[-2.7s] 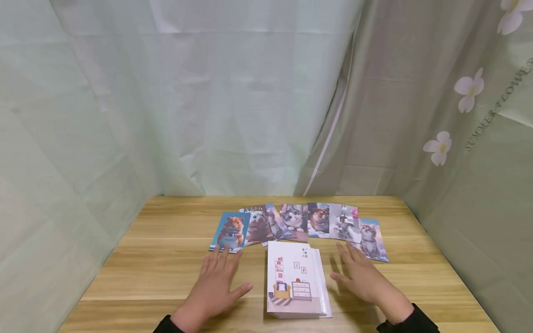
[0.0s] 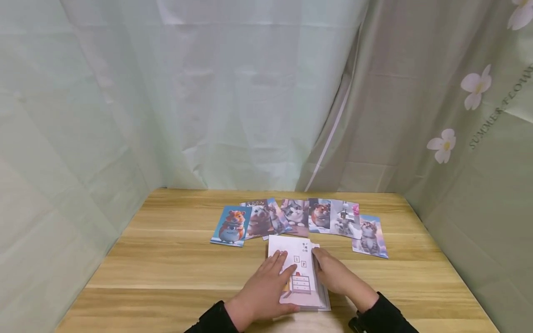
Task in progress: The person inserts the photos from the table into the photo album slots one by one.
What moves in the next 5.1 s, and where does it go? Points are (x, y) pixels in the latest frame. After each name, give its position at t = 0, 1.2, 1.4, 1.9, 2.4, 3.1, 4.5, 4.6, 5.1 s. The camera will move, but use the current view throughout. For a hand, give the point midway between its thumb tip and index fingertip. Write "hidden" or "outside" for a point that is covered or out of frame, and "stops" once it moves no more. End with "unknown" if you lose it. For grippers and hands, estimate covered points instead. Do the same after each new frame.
white photo album: (296, 273) (295, 271) (294, 270) (294, 270) (293, 270) (292, 271) (277, 269) (276, 269) (272, 270)
left hand: (289, 288) (286, 287) (286, 284) (288, 279) (292, 273) (282, 264) (231, 263) (226, 265) (211, 271)

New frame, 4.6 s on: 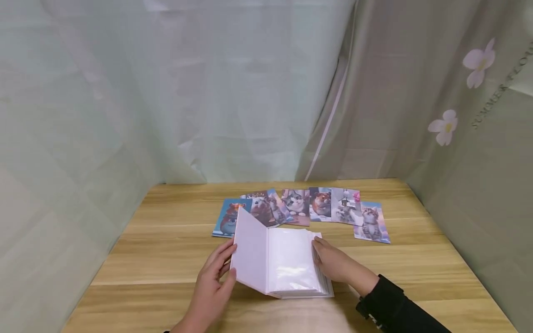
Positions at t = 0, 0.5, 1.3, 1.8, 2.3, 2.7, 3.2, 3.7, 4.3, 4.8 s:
left hand: (227, 258) (213, 265) (213, 275) (217, 281) (219, 281) (220, 283) (221, 283) (227, 278) (259, 272) (272, 276)

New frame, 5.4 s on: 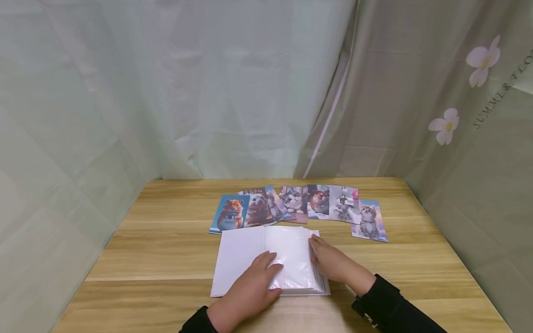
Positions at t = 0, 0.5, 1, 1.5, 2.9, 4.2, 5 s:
right hand: (302, 250) (302, 250) (301, 251) (303, 240) (336, 188) (340, 194) (338, 197)

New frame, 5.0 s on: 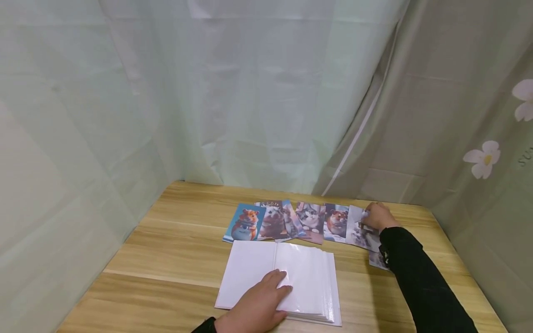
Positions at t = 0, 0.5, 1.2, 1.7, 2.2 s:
gray-white photo with pink patch: (363, 228) (363, 228) (364, 227) (368, 225) (371, 216)
right hand: (357, 218) (360, 214) (364, 207) (371, 205) (375, 196)

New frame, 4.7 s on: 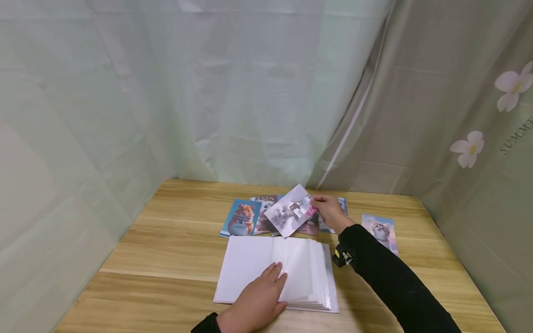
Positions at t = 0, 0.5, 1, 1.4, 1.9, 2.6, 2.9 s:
gray-white photo with pink patch: (291, 211) (296, 219) (298, 219) (297, 219) (295, 221) (293, 227) (293, 232)
right hand: (302, 200) (303, 204) (302, 202) (298, 199) (295, 201) (292, 206) (290, 210)

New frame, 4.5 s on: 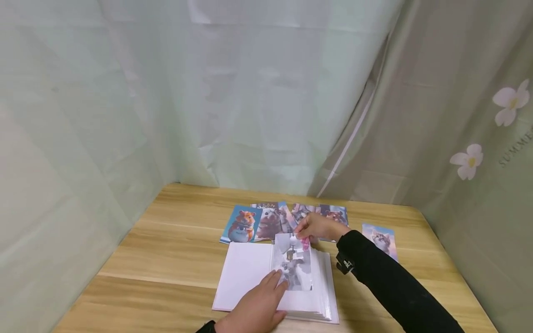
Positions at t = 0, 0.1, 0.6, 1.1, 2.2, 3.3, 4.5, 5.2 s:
gray-white photo with pink patch: (292, 261) (293, 262) (292, 261) (292, 262) (292, 268) (292, 276) (291, 273) (273, 262)
left hand: (278, 301) (278, 301) (278, 300) (278, 300) (278, 299) (277, 297) (278, 293) (261, 280)
right hand: (287, 237) (287, 237) (284, 236) (281, 234) (280, 240) (280, 247) (295, 234) (320, 230)

